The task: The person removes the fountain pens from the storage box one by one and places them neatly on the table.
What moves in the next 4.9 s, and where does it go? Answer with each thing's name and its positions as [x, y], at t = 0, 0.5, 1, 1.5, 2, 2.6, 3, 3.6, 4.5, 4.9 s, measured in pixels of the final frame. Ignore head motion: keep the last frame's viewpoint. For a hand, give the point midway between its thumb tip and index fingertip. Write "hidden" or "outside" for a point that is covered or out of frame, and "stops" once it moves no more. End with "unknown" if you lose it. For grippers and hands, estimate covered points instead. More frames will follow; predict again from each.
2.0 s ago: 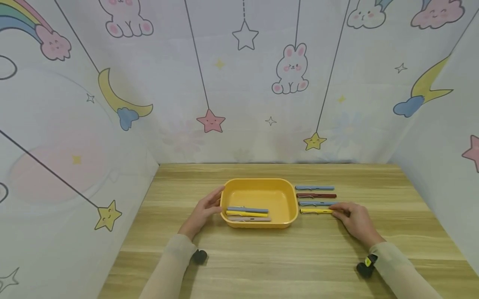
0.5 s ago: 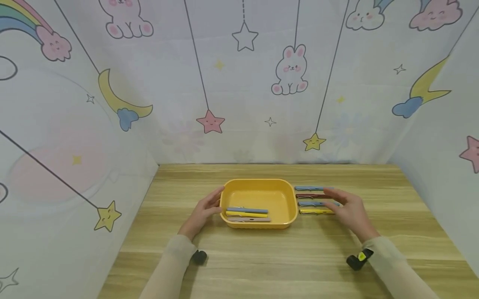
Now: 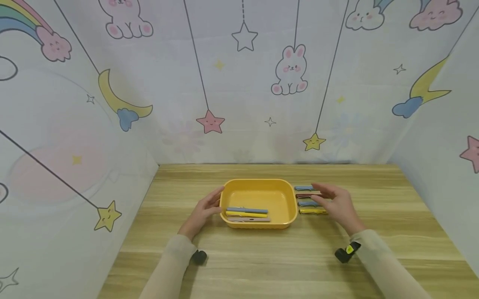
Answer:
right hand: [306, 188] [288, 186] [269, 189] [258, 192] [252, 195] [250, 204] stops

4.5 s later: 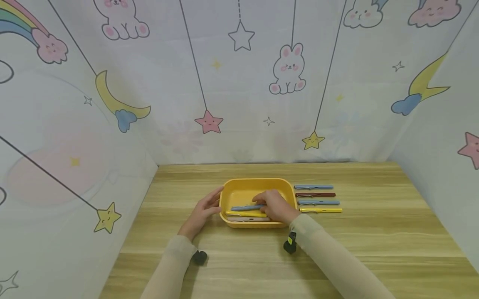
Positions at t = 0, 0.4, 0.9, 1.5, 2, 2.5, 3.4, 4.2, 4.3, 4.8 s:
blue fountain pen: [251, 208] [251, 207] [251, 205] [250, 200] [252, 201] [254, 197] [265, 193] [274, 192] [276, 192] [287, 192]
right hand: [252, 204] [252, 205] [250, 204] [251, 201] [252, 200] [254, 195] [267, 192] [276, 191] [278, 191] [288, 191]

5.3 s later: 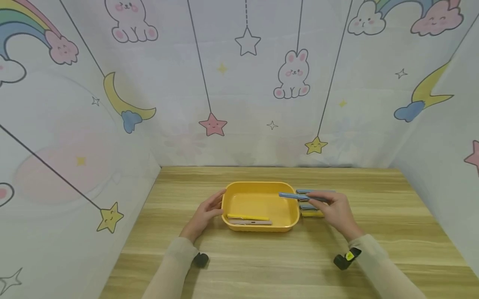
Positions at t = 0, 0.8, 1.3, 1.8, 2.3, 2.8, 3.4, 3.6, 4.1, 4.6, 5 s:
blue fountain pen: [301, 197] [319, 207] [323, 213] [324, 218] [323, 223] stops
right hand: [303, 197] [320, 207] [325, 211] [325, 216] [323, 221] stops

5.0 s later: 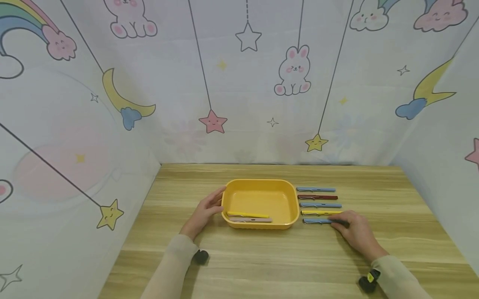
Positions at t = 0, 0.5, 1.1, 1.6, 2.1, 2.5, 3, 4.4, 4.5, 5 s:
right hand: [324, 220] [326, 213] [310, 202] [292, 198] [277, 197] [267, 197] [255, 198] [251, 209] stops

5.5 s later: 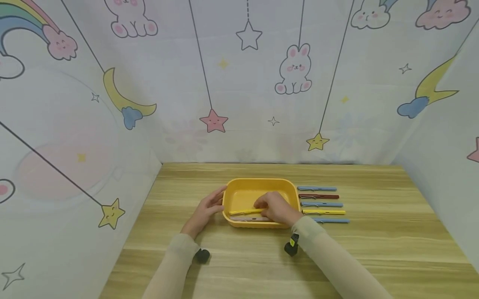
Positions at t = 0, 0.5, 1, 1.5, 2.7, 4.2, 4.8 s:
yellow fountain pen: [250, 211] [250, 208] [252, 205] [254, 198] [274, 201] [314, 213] [326, 223]
right hand: [253, 208] [253, 205] [254, 201] [257, 195] [280, 200] [318, 213] [332, 222]

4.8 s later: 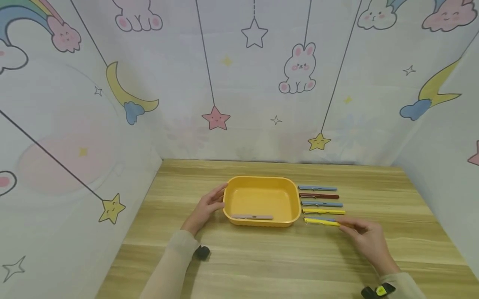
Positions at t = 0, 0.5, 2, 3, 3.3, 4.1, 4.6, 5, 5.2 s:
right hand: [332, 222] [334, 227] [331, 229] [331, 227] [331, 227] [321, 207] [300, 195] [282, 192] [273, 193]

